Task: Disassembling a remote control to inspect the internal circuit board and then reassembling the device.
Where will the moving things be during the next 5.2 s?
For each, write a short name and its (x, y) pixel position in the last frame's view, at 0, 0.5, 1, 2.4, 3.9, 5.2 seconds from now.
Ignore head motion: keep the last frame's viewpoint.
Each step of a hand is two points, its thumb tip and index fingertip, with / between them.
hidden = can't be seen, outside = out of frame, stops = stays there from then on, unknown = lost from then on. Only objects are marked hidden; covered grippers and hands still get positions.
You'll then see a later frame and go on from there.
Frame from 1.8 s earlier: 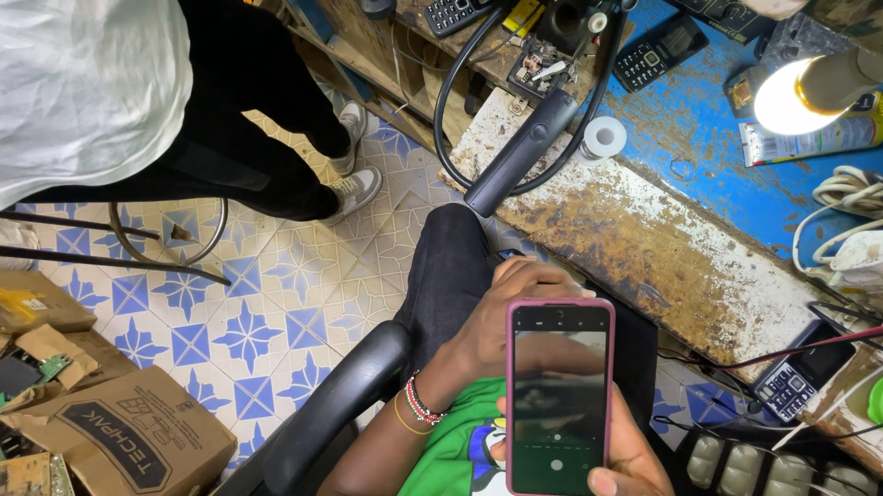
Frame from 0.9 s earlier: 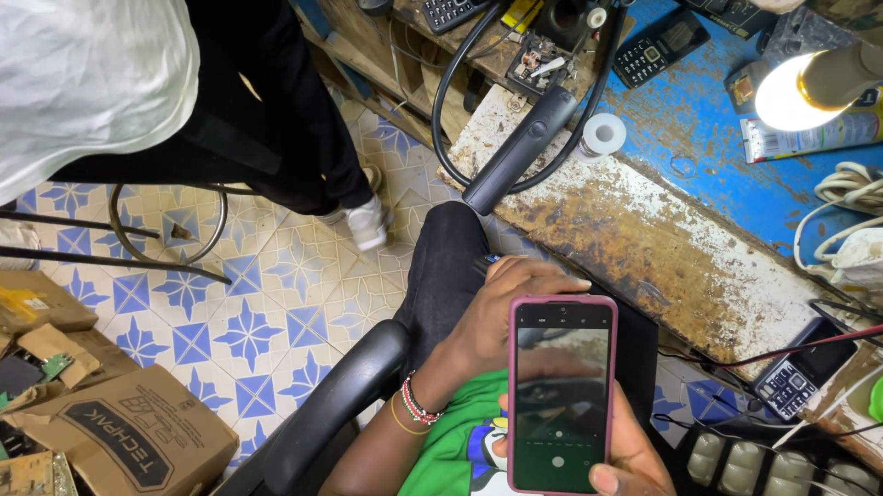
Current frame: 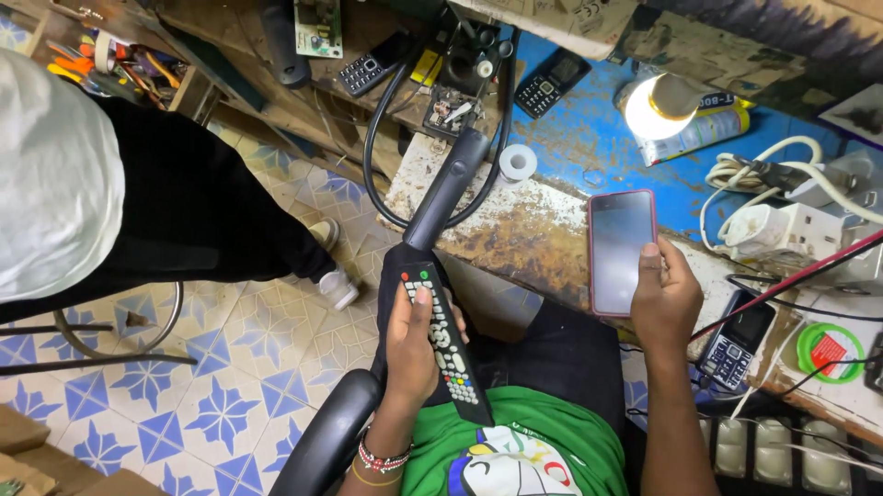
black remote control: (446, 342) (455, 328) (459, 326) (444, 323) (445, 325) (438, 326)
small blue battery: hidden (480, 385) (478, 390) (513, 390) hidden hidden
small blue battery: hidden (469, 388) (463, 393) (459, 375) (463, 381) (455, 375)
left hand: (422, 288)/(438, 289) (417, 268)/(470, 254) (421, 263)/(473, 249) (417, 260)/(451, 243) (426, 266)/(448, 253) (409, 267)/(434, 254)
right hand: (658, 245)/(656, 235) (571, 311)/(570, 293) (487, 383)/(481, 370) (479, 389)/(479, 363) (480, 402)/(467, 361) (478, 399)/(471, 360)

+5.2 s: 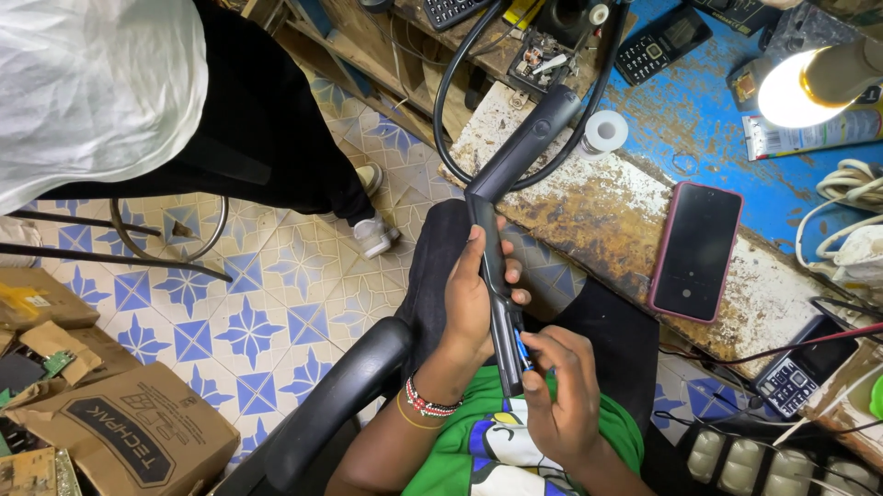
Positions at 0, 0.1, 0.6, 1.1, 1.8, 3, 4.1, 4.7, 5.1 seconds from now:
black remote control: (495, 295) (494, 293) (491, 291) (494, 303) (507, 291) (511, 282) (524, 278) (526, 282) (534, 290)
small blue battery: hidden (551, 368) (601, 271) (599, 225) (596, 162) stops
small blue battery: (523, 350) (522, 347) (557, 246) (584, 169) stops
left hand: (477, 228)/(502, 219) (474, 230)/(495, 212) (475, 234)/(479, 208) (488, 244)/(495, 219) (505, 237)/(497, 216) (500, 233)/(510, 236) (552, 281)/(527, 252) (553, 293)/(521, 262) (561, 306)/(541, 258)
right hand: (532, 378)/(527, 336) (535, 369)/(525, 333) (583, 266)/(582, 244) (577, 181)/(576, 156) (557, 233)/(576, 198) (639, 315)/(644, 309) (559, 327)/(561, 318) (559, 324)/(559, 313) (574, 338)/(574, 330)

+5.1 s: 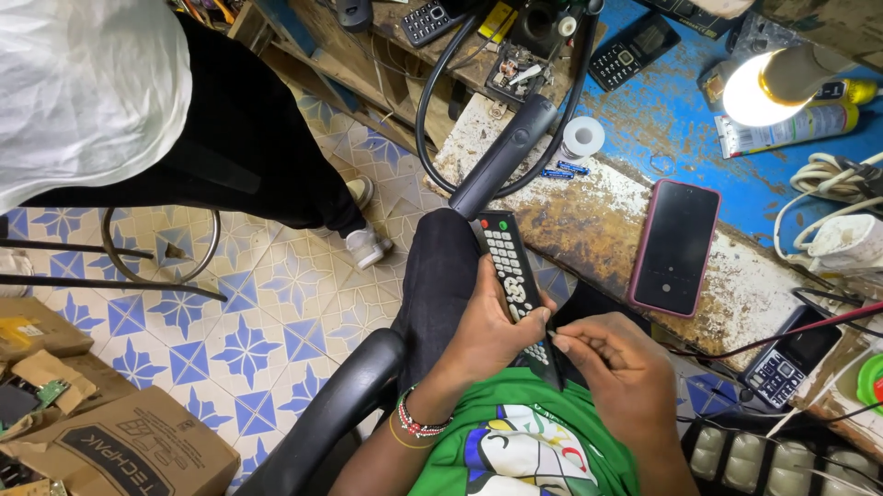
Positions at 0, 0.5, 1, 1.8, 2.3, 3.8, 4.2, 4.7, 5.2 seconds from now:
black remote control: (520, 295) (541, 305) (547, 306) (546, 305) (542, 306) (554, 322) (545, 314) (523, 301) (522, 303)
left hand: (547, 309)/(526, 263) (564, 328)/(542, 291) (570, 331)/(547, 286) (572, 328)/(547, 282) (561, 333)/(545, 282) (567, 345)/(561, 287) (563, 331)/(559, 283) (525, 305)/(531, 249) (523, 312)/(536, 249)
right hand: (560, 341)/(560, 333) (589, 309)/(581, 306) (575, 312)/(585, 300) (573, 318)/(583, 302) (574, 313)/(575, 300) (607, 308)/(617, 296) (630, 316)/(630, 289) (548, 359)/(549, 321) (534, 357)/(539, 311)

